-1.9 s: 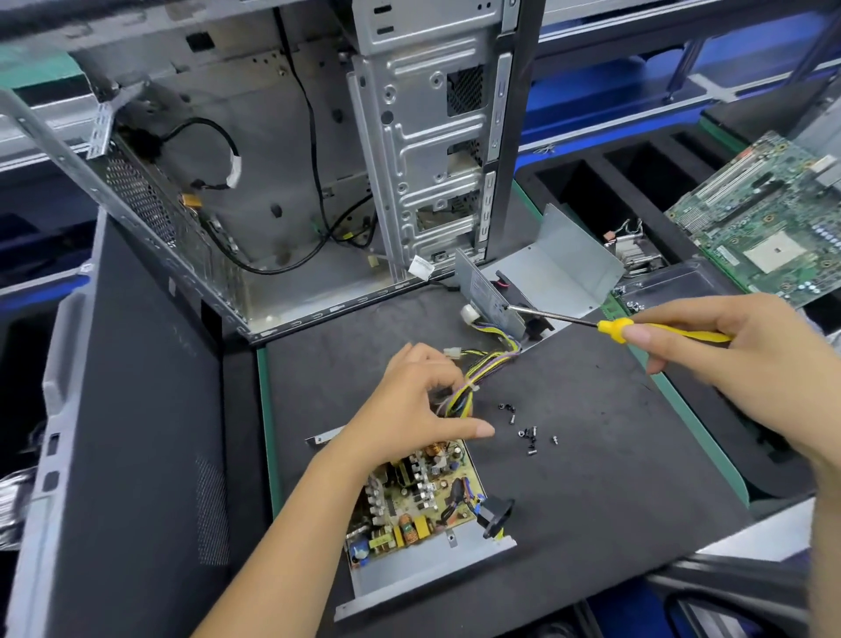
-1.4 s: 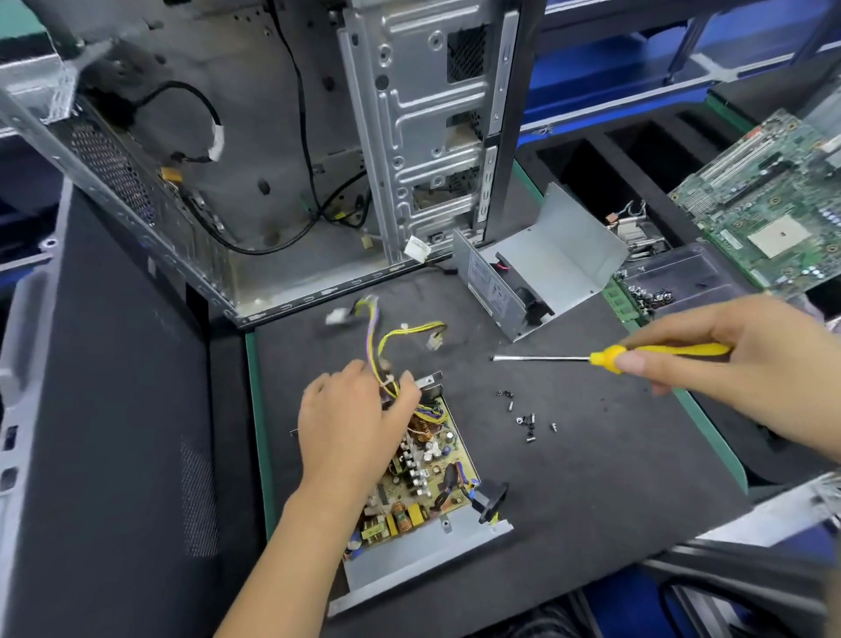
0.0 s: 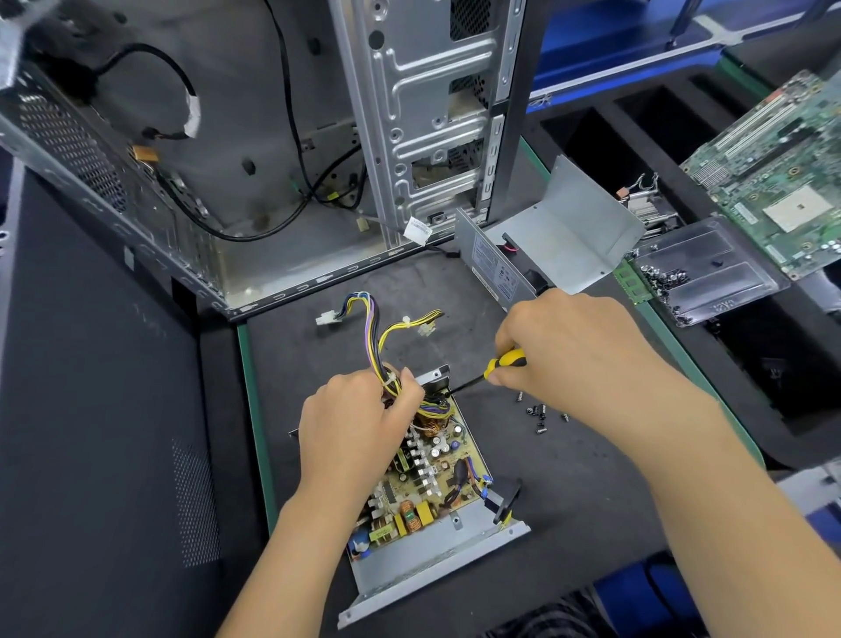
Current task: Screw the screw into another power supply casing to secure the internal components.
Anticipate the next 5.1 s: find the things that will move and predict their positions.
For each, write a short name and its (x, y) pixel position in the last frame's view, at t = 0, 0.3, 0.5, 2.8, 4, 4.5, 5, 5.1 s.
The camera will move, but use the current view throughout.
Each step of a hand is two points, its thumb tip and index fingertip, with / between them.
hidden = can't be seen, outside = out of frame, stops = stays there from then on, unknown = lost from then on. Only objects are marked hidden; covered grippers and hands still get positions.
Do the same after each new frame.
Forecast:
yellow and black screwdriver: (497, 367) (492, 368) (484, 370) hidden hidden hidden (467, 373) (469, 366)
left hand: (407, 371)/(375, 421) (408, 369)/(380, 414) (407, 370)/(379, 415) (467, 369)/(490, 379) (462, 375)/(459, 365) (469, 378)/(452, 389) (446, 381)/(456, 366) (439, 382)/(449, 359)
right hand: (487, 353)/(499, 340) (486, 351)/(496, 335) (490, 351)/(485, 328) (465, 307)/(457, 321) unknown

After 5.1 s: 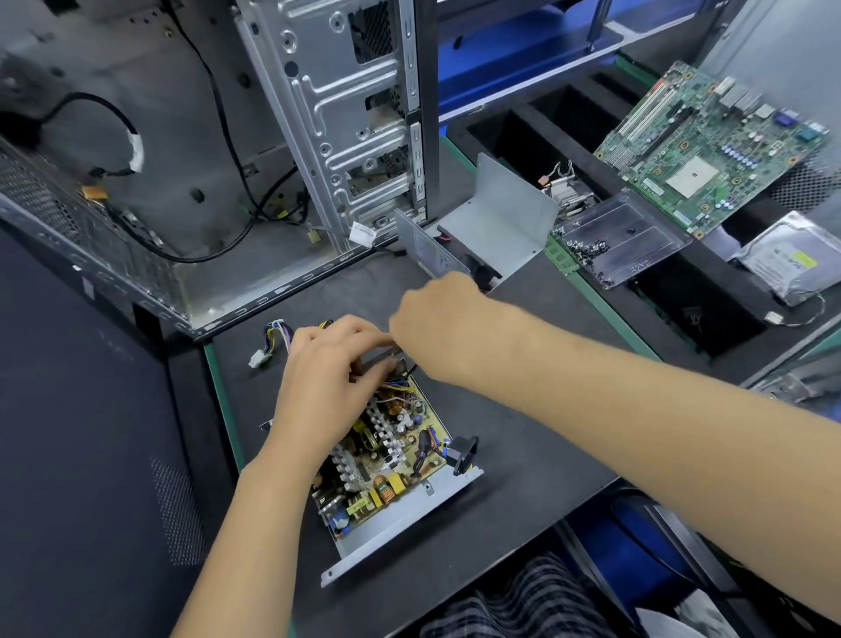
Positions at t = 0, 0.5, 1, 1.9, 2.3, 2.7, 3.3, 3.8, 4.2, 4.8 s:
yellow and black screwdriver: (412, 338) (413, 303) (412, 300) (471, 407) (471, 393) (426, 367) (441, 370) (446, 373) (437, 346) (419, 408)
open power supply casing with circuit board and wires: (377, 459) (364, 473) (360, 463) (351, 486) (324, 522) (311, 496) (321, 472) (331, 466) (324, 455) (318, 431)
left hand: (392, 360)/(398, 338) (351, 309)/(366, 350) (347, 351)/(344, 397) (378, 545)/(374, 538) (317, 492)/(320, 541) (280, 389)/(284, 420) (385, 353)/(342, 396) (379, 345)/(333, 392) (389, 422)/(328, 425) (349, 420)/(354, 474)
right hand: (417, 329)/(404, 325) (384, 334)/(411, 326) (385, 326)/(394, 332) (449, 441)/(442, 442) (435, 413)/(419, 429) (390, 407)/(386, 410) (399, 390)/(386, 407) (408, 411)/(393, 412) (400, 413)/(376, 389) (427, 440)/(415, 437)

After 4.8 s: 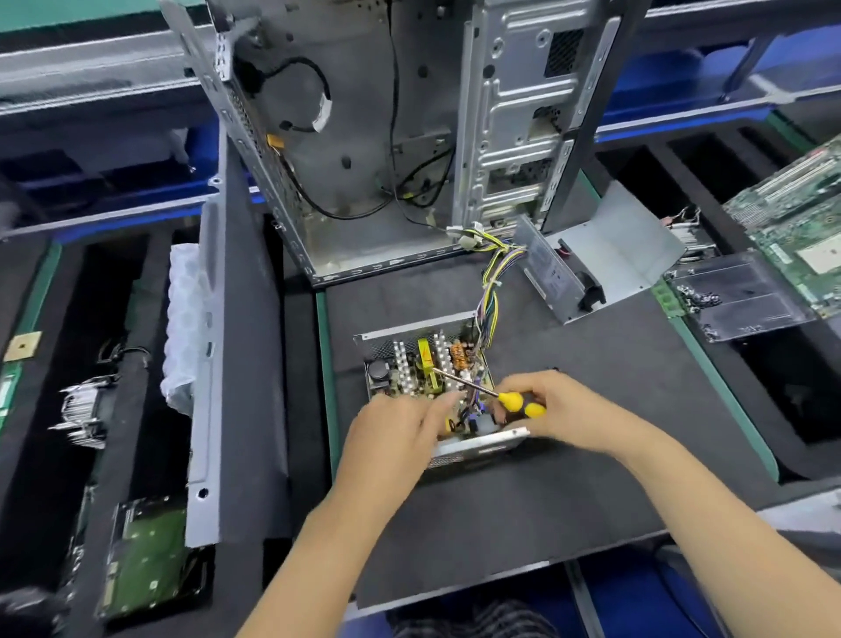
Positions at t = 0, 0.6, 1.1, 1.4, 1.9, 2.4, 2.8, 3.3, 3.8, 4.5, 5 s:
yellow and black screwdriver: (509, 400) (567, 354) (586, 339) (500, 312) (459, 324) (521, 311) (524, 310) (519, 313) (525, 323) (516, 314) (522, 283)
left hand: (457, 389)/(443, 438) (461, 396)/(456, 420) (468, 357)/(470, 373) (484, 330)/(502, 348) (458, 339)/(467, 345) (422, 322)/(435, 318) (425, 321)/(439, 317) (424, 322)/(440, 320) (426, 334)/(441, 333) (413, 341)/(433, 341) (416, 347)/(440, 349)
right hand: (507, 431)/(501, 424) (553, 364)/(566, 371) (567, 357)/(568, 351) (467, 345)/(479, 328) (445, 347)/(458, 330) (499, 326)/(513, 316) (501, 327)/(521, 313) (509, 318)/(479, 297) (515, 316)/(537, 326) (532, 323)/(517, 301) (549, 265)/(546, 261)

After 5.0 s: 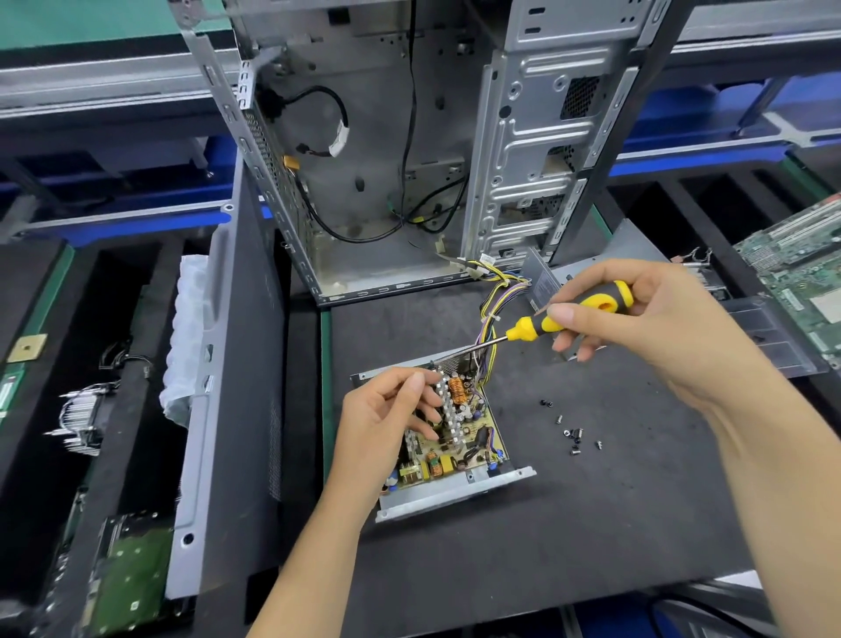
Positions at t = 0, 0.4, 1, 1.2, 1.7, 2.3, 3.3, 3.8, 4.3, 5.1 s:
yellow and black screwdriver: (528, 329) (530, 349) (547, 369) (543, 373) (516, 408) (505, 421) (504, 429) (504, 437) (493, 432) (491, 434)
open power supply casing with circuit board and wires: (440, 433) (440, 433) (427, 422) stops
small screw: (435, 363) (456, 404) (476, 420) (475, 422) (470, 461) (462, 468) (460, 454) (457, 456) (457, 462) (465, 470)
left hand: (417, 380)/(442, 383) (454, 456)/(461, 476) (451, 428)/(498, 447) (443, 423)/(496, 473) (432, 438)/(468, 480) (427, 439)/(459, 475) (441, 446)/(478, 470) (442, 458)/(471, 476) (446, 459)/(472, 475) (439, 438)/(484, 483)
right hand: (556, 314)/(553, 307) (548, 309)/(549, 315) (563, 330)/(569, 341) (561, 335)/(565, 346) (519, 381)/(531, 385) (503, 401)/(514, 401) (505, 428)/(516, 421) (500, 440)/(514, 433) (484, 437)/(500, 423) (456, 419)/(490, 407)

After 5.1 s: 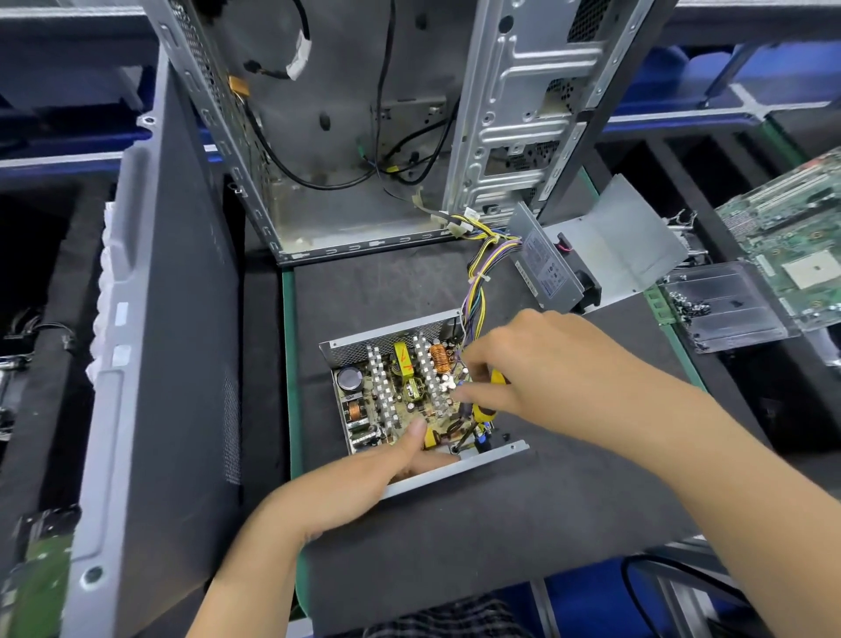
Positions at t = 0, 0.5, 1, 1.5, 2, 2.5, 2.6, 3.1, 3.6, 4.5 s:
yellow and black screwdriver: (485, 408) (493, 413) (496, 407) (478, 427) (470, 413) (449, 418) (455, 416) (471, 424) (467, 415) (506, 435)
left hand: (425, 413)/(472, 459) (421, 412)/(468, 455) (415, 414)/(465, 452) (424, 420)/(460, 450) (486, 435)/(483, 399) (471, 434)/(478, 417) (469, 437)/(474, 412) (496, 432)/(497, 414) (497, 437)/(481, 414) (452, 429)/(450, 424)
right hand: (445, 392)/(484, 378) (467, 399)/(515, 383) (473, 403)/(494, 387) (472, 387)/(510, 389) (486, 408)/(463, 388) (488, 400)/(431, 377) (488, 390)/(446, 372) (493, 401)/(438, 370) (472, 384)/(511, 396) (489, 385)/(570, 405)

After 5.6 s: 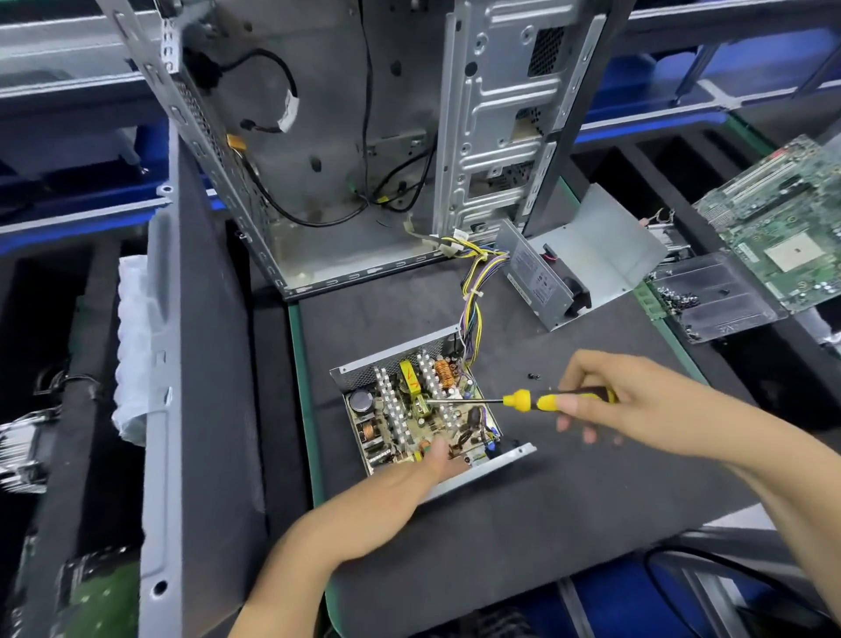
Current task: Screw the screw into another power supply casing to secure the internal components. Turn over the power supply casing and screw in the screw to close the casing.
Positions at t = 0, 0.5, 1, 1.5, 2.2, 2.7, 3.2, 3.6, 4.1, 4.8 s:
yellow and black screwdriver: (520, 400) (477, 399) (487, 395) (561, 332) (552, 355) (532, 355) (558, 369) (557, 357) (554, 356) (550, 351)
open power supply casing with circuit board and wires: (423, 414) (422, 414) (423, 415) (430, 435) (451, 421) (452, 423) (461, 432) (457, 428) stops
left hand: (443, 435)/(481, 455) (430, 433)/(477, 456) (433, 481)/(454, 476) (402, 423)/(426, 456) (393, 354)/(389, 349) (396, 358)/(406, 367) (529, 351)/(490, 388) (527, 351)/(499, 376) (526, 351)/(498, 361) (518, 350)/(498, 346)
right hand: (553, 400)/(566, 406) (478, 421)/(513, 429) (489, 419)/(504, 433) (549, 365)/(565, 394) (540, 372)/(550, 372) (528, 371)/(541, 372) (541, 396)/(544, 414) (534, 399)/(534, 400) (530, 397)/(526, 393) (527, 389)/(511, 387)

